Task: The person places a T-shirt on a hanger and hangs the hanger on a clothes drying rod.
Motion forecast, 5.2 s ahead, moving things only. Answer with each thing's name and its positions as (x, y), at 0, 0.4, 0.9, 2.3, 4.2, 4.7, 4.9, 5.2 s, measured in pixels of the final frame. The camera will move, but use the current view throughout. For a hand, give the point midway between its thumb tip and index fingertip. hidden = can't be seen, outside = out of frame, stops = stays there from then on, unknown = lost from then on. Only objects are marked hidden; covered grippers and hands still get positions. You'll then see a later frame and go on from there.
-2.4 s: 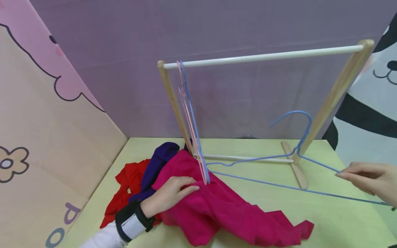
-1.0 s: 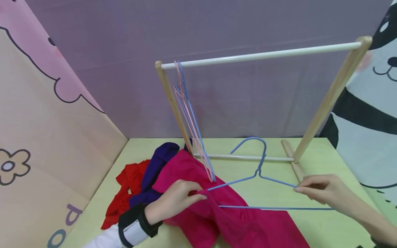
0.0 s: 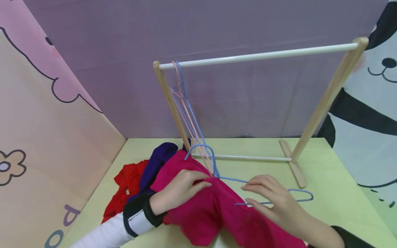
magenta T-shirt: (216, 207) (214, 206) (217, 205) (219, 209) hidden hidden (309, 141) (304, 148)
blue hanger: (220, 180) (219, 180) (209, 179) (216, 193) hidden hidden (324, 86) (314, 97)
left hand: (213, 184) (211, 182) (200, 180) (208, 192) (209, 193) (204, 194) (203, 196) (199, 197)
right hand: (247, 194) (235, 217) (270, 219) (268, 194) unknown

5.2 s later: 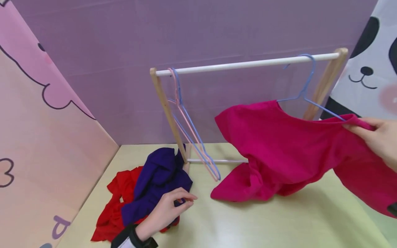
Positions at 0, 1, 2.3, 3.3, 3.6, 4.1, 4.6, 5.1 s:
navy T-shirt: (159, 183) (159, 183) (163, 167) (230, 198) (230, 208) (228, 216) (221, 212) (224, 213)
left hand: (196, 200) (173, 203) (158, 158) (217, 184) (228, 208) (232, 220) (214, 208) (193, 209)
right hand: (346, 123) (320, 145) (300, 191) (286, 188) (264, 191) (230, 206) (249, 216) (257, 206)

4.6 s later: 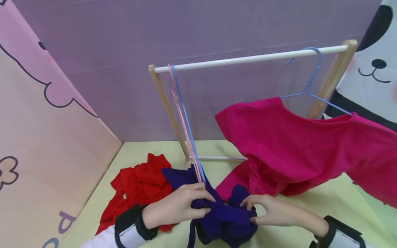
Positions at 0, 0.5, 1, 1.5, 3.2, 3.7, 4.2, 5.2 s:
navy T-shirt: (218, 214) (222, 215) (219, 209) (221, 204) (226, 215) (227, 215) (228, 211) (230, 212)
blue hanger: (187, 122) (187, 122) (187, 122) (187, 122) (187, 122) (187, 122) (187, 122) (207, 99)
left hand: (213, 208) (193, 208) (190, 191) (186, 198) (214, 206) (214, 208) (209, 194) (206, 198)
right hand: (250, 216) (259, 205) (254, 192) (264, 175) (264, 184) (261, 181) (218, 149) (231, 107)

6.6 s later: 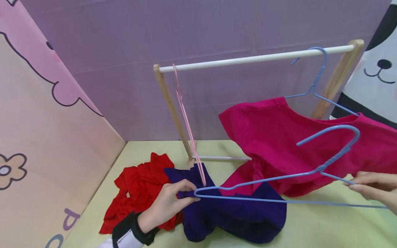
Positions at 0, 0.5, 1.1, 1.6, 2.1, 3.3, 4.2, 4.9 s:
navy T-shirt: (231, 209) (231, 210) (229, 210) (227, 212) (226, 213) (217, 210) (223, 209) (222, 221)
blue hanger: (315, 179) (322, 179) (309, 179) (269, 183) (230, 185) (217, 181) (199, 183) (216, 201)
left hand: (199, 196) (199, 197) (201, 199) (206, 200) (213, 195) (211, 185) (191, 187) (209, 202)
right hand: (351, 183) (358, 183) (347, 181) (311, 182) (265, 184) (233, 206) (287, 210) (266, 209)

